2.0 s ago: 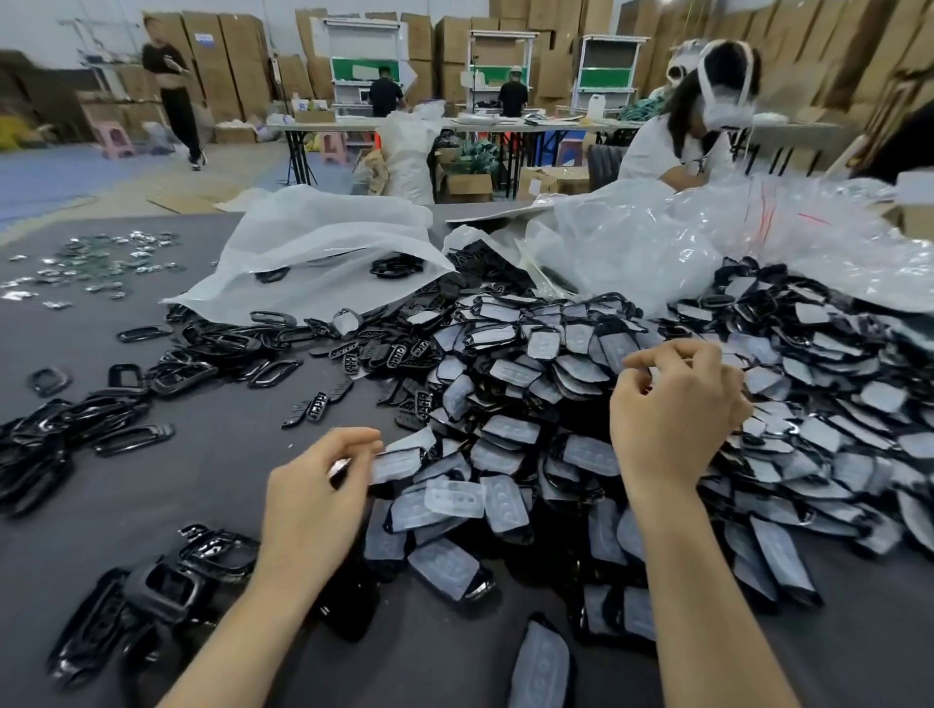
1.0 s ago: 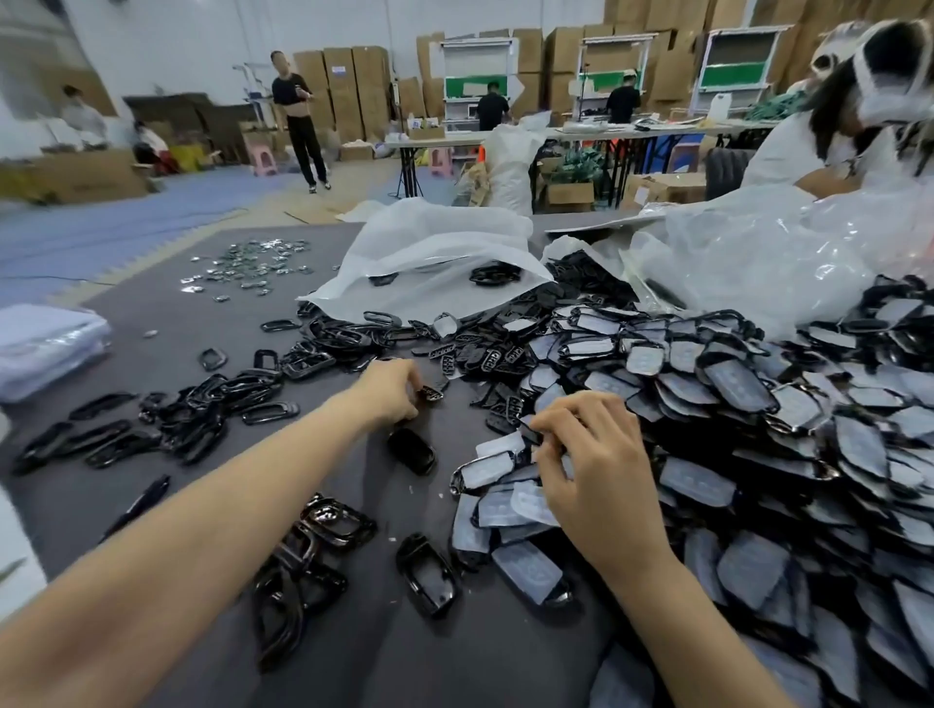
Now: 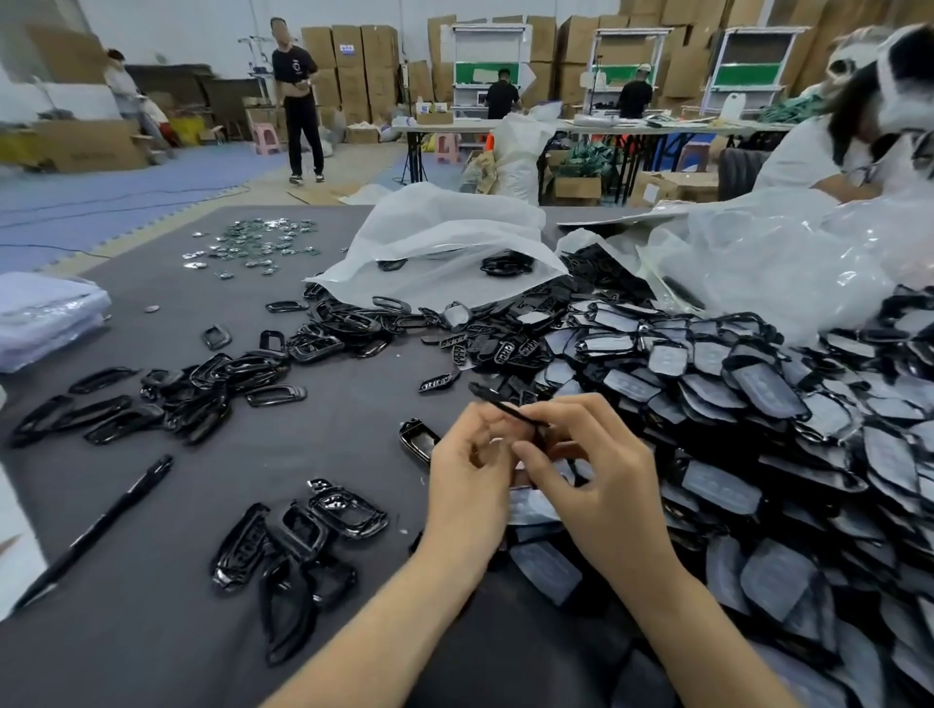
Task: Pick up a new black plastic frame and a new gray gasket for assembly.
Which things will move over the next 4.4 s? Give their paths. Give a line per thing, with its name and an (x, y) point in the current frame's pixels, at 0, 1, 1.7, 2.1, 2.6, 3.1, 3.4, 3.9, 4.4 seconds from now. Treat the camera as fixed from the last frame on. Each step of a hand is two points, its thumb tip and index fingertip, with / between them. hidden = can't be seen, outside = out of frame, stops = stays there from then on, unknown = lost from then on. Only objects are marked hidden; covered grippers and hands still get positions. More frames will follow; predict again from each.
black plastic oval frame: (508, 407) (460, 415) (497, 430) (504, 433) (487, 419) (485, 407) (486, 405) (501, 407) (529, 425)
black button insert: (431, 374) (551, 439) (573, 419) (576, 429) (553, 414) (555, 409) (558, 409) (555, 412) (539, 425)
left hand: (508, 456)/(535, 440) (470, 419)/(447, 378) (503, 436)/(468, 367) (489, 417)/(485, 375) (473, 407)/(483, 404) (460, 404)/(488, 402) (461, 403)/(490, 398) (475, 409)/(491, 382) (515, 425)/(534, 400)
right hand: (516, 439)/(521, 408) (553, 421)/(560, 415) (549, 427)/(548, 404) (553, 425)/(554, 425) (570, 421)/(566, 405) (569, 417)/(572, 406) (569, 414)/(580, 402) (556, 412)/(556, 407) (556, 418)/(564, 415)

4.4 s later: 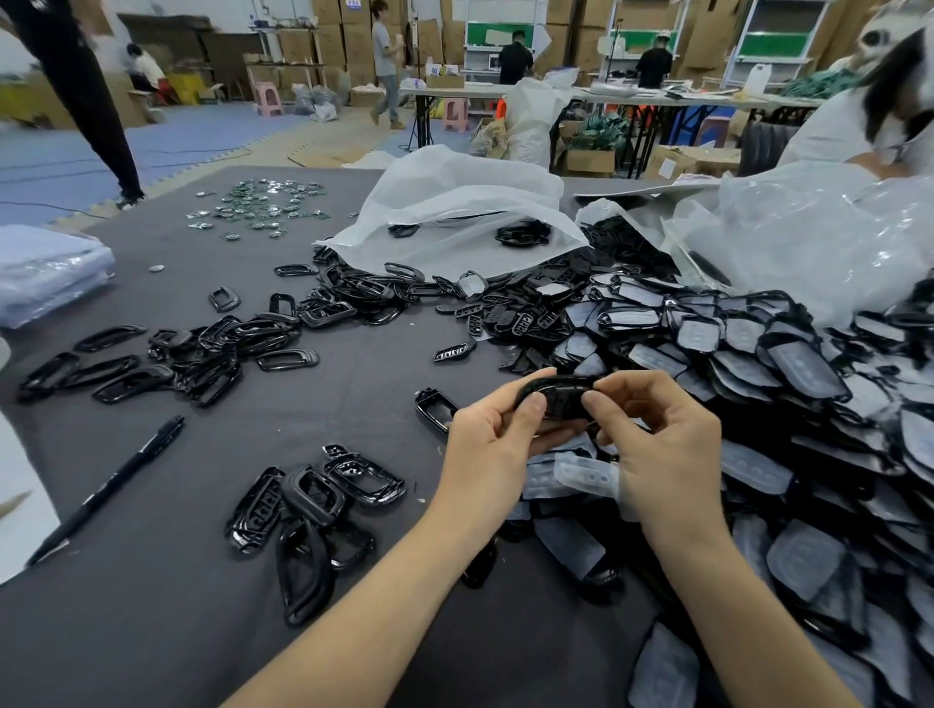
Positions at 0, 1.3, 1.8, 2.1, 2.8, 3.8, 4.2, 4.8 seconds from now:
black plastic oval frame: (555, 399) (557, 423) (562, 436) (555, 426) (564, 412) (573, 406) (579, 408) (571, 427)
black button insert: (565, 399) (563, 421) (567, 435) (559, 424) (567, 412) (576, 406) (581, 408) (573, 426)
left hand: (539, 397)/(561, 372) (560, 414)/(575, 401) (565, 431)/(581, 423) (573, 432)/(581, 418) (572, 423)/(571, 404) (566, 411)/(576, 399) (575, 418)/(583, 406) (565, 432)/(581, 417)
right hand: (582, 392)/(592, 389) (574, 411)/(591, 381) (578, 428)/(586, 388) (570, 421)/(581, 394) (585, 413)/(591, 394) (599, 418)/(602, 390) (592, 415)/(598, 391) (580, 434)/(583, 413)

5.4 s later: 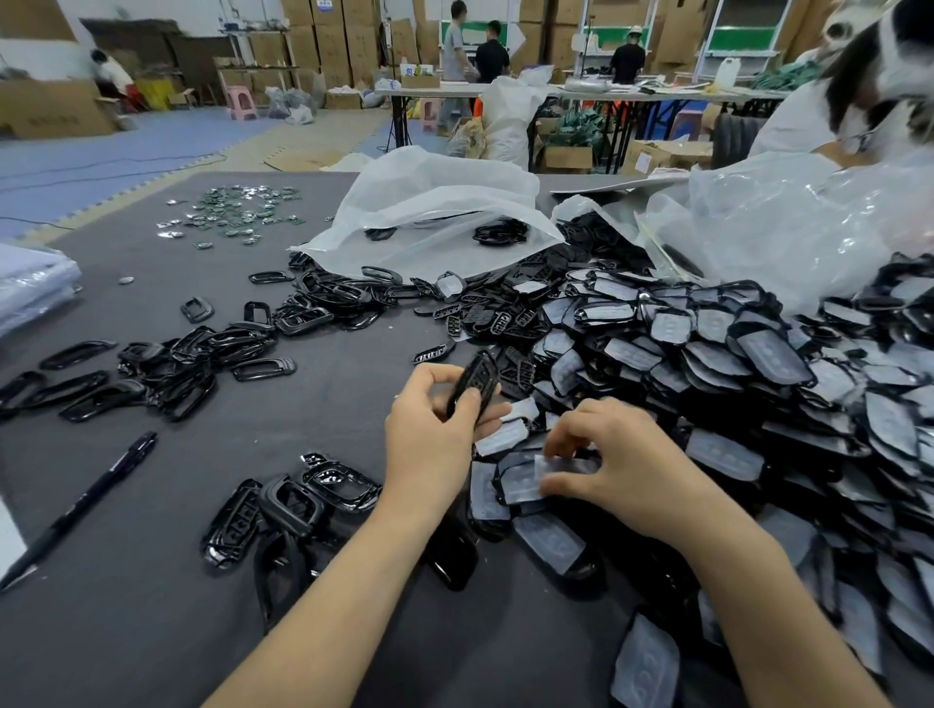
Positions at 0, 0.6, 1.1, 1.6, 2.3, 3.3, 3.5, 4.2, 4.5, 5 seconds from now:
black plastic oval frame: (473, 388) (502, 394) (511, 404) (521, 412) (545, 419) (566, 424) (559, 429) (563, 426) (560, 428) (545, 416)
black button insert: (474, 388) (503, 394) (513, 404) (521, 412) hidden hidden hidden hidden hidden hidden
translucent gray gasket: (563, 470) (592, 401) (577, 408) (555, 395) (548, 424) (567, 422) (561, 428) (564, 424) (561, 430) (546, 415)
left hand: (473, 387)/(472, 382) (502, 399)/(500, 387) (515, 407)/(513, 395) (521, 413)/(519, 400) (557, 411)/(548, 406) (560, 424)/(566, 412) (549, 425)/(560, 425) (549, 419)/(557, 421) (544, 422)/(557, 422) (532, 412)/(546, 409)
right hand: (528, 484)/(544, 461) (583, 385)/(604, 363) (579, 387)/(602, 393) (578, 403)/(587, 387) (546, 400)/(560, 401) (571, 402)/(579, 385) (566, 405)/(573, 390) (568, 383)/(558, 394) (549, 400)/(562, 389) (560, 395)/(563, 392)

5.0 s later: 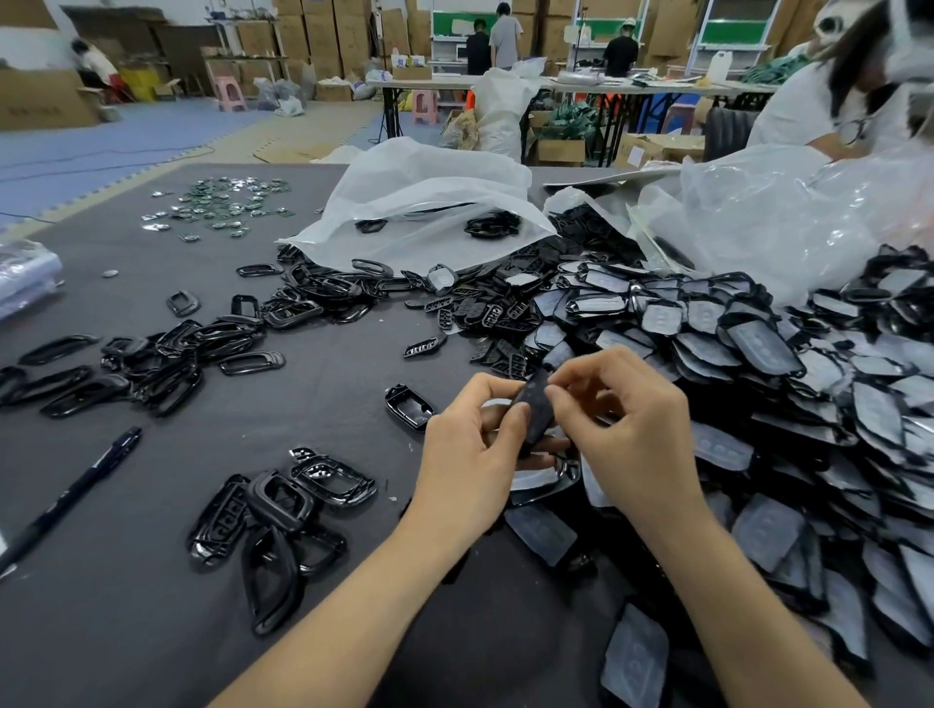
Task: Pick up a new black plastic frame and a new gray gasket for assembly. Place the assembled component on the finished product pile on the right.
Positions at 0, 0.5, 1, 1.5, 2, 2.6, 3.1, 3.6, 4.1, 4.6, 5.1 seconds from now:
glossy black key fob shell: (410, 407) (410, 407) (410, 407) (410, 407) (410, 407) (410, 407) (410, 407) (410, 407) (410, 407) (410, 407) (437, 423)
black plastic oval frame: (534, 409) (527, 420) (552, 415) (517, 395) (527, 393) (538, 409) (550, 431) (581, 390) (753, 318) hidden hidden
translucent gray gasket: (536, 407) (528, 419) (554, 414) (519, 392) (527, 390) (538, 408) (550, 430) (581, 392) (752, 322) hidden hidden
left hand: (522, 405)/(535, 402) (531, 419)/(541, 404) (537, 415)/(556, 411) (505, 386)/(519, 384) (515, 390)/(528, 385) (545, 421)/(547, 384) (566, 440)/(562, 393) (522, 400)/(538, 372) (500, 387)/(514, 360) (508, 417)/(520, 377) (432, 421)/(447, 397)
right hand: (549, 388)/(552, 384) (548, 394)/(552, 394) (594, 364)/(603, 374) (564, 366)/(575, 389) (561, 368)/(560, 385) (547, 385)/(557, 415) (547, 387)/(550, 397) (580, 344)/(588, 358) (765, 284)/(775, 306) (799, 274)/(815, 284) (483, 400)/(489, 405)

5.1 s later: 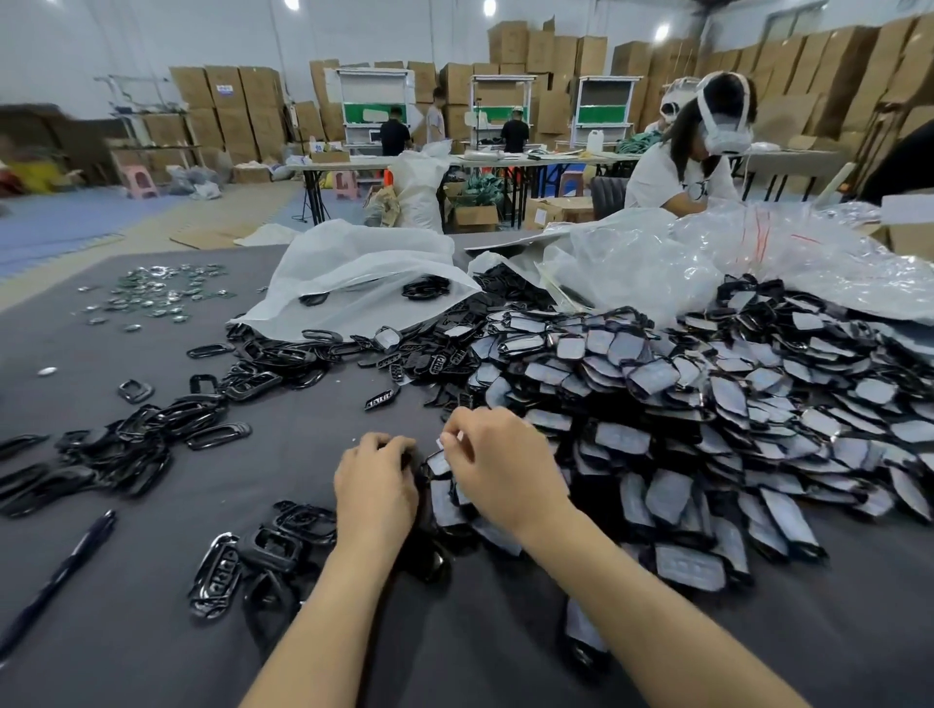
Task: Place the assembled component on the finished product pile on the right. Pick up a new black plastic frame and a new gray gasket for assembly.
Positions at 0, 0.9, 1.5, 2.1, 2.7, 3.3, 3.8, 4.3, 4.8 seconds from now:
glossy black key fob shell: (407, 458) (491, 404) (495, 407) (508, 418) (509, 420) (509, 413) (539, 413) (524, 414) (455, 418)
black plastic oval frame: hidden hidden (322, 345) (421, 420) (455, 419) (380, 446) (356, 454) (362, 453) (421, 399)
black button insert: (381, 399) (381, 399) (381, 399) (381, 399) (381, 399) (381, 399) (391, 395) (393, 389) (395, 380)
left hand: (402, 457)/(413, 435) (401, 406)/(410, 385) (359, 369)/(355, 363) (412, 409)/(416, 421) (465, 430)/(458, 420) (365, 427)/(388, 411) (384, 395)/(379, 378) (376, 458)/(367, 454) (407, 382)/(423, 369)
right hand: (446, 426)/(451, 431) (479, 395)/(480, 391) (478, 407)/(484, 391) (497, 416)/(477, 407) (471, 406)/(471, 416) (515, 405)/(501, 380) (533, 398)/(524, 412) (530, 388)/(523, 406) (453, 421)/(453, 363)

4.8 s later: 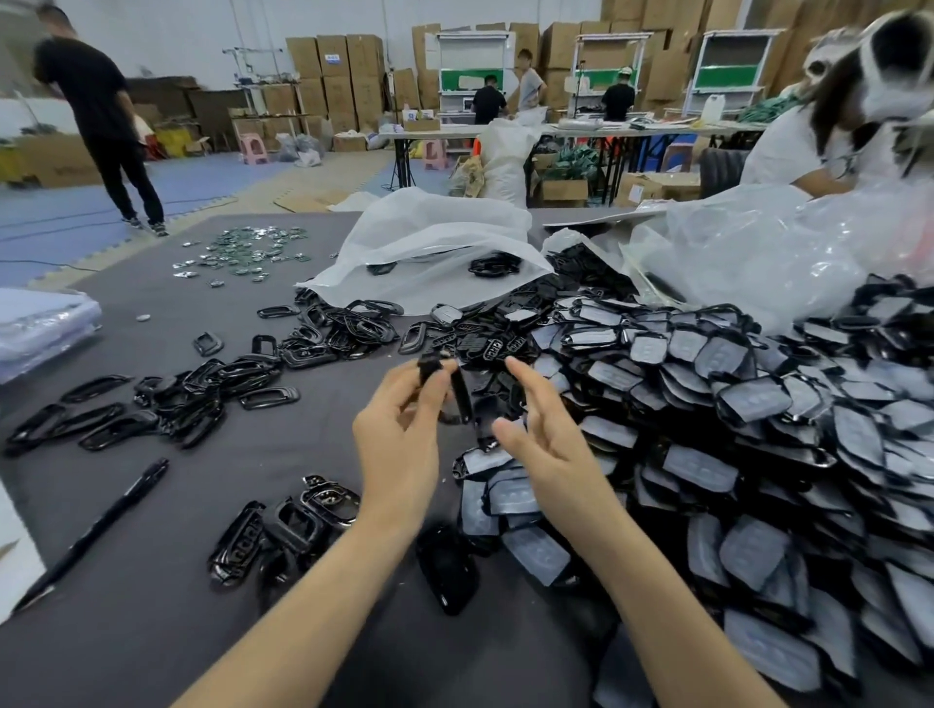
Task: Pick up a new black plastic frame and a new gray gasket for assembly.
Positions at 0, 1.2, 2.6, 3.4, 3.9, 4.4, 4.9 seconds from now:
black plastic oval frame: (455, 391) (484, 416) (480, 411) (458, 416) (455, 413) (492, 427) (485, 446)
black button insert: (430, 366) (526, 408) (547, 398) (528, 384) (500, 402) (509, 422) (492, 443)
left hand: (442, 371)/(459, 359) (479, 414)/(461, 359) (463, 424)/(474, 431) (460, 409)/(451, 422) (461, 421)/(437, 424) (506, 439)/(517, 425) (507, 434)/(532, 441)
right hand: (489, 420)/(497, 354) (533, 407)/(544, 403) (533, 401)/(538, 394) (552, 392)/(546, 406) (515, 408)/(512, 399) (529, 412)/(521, 405) (501, 441)/(500, 417)

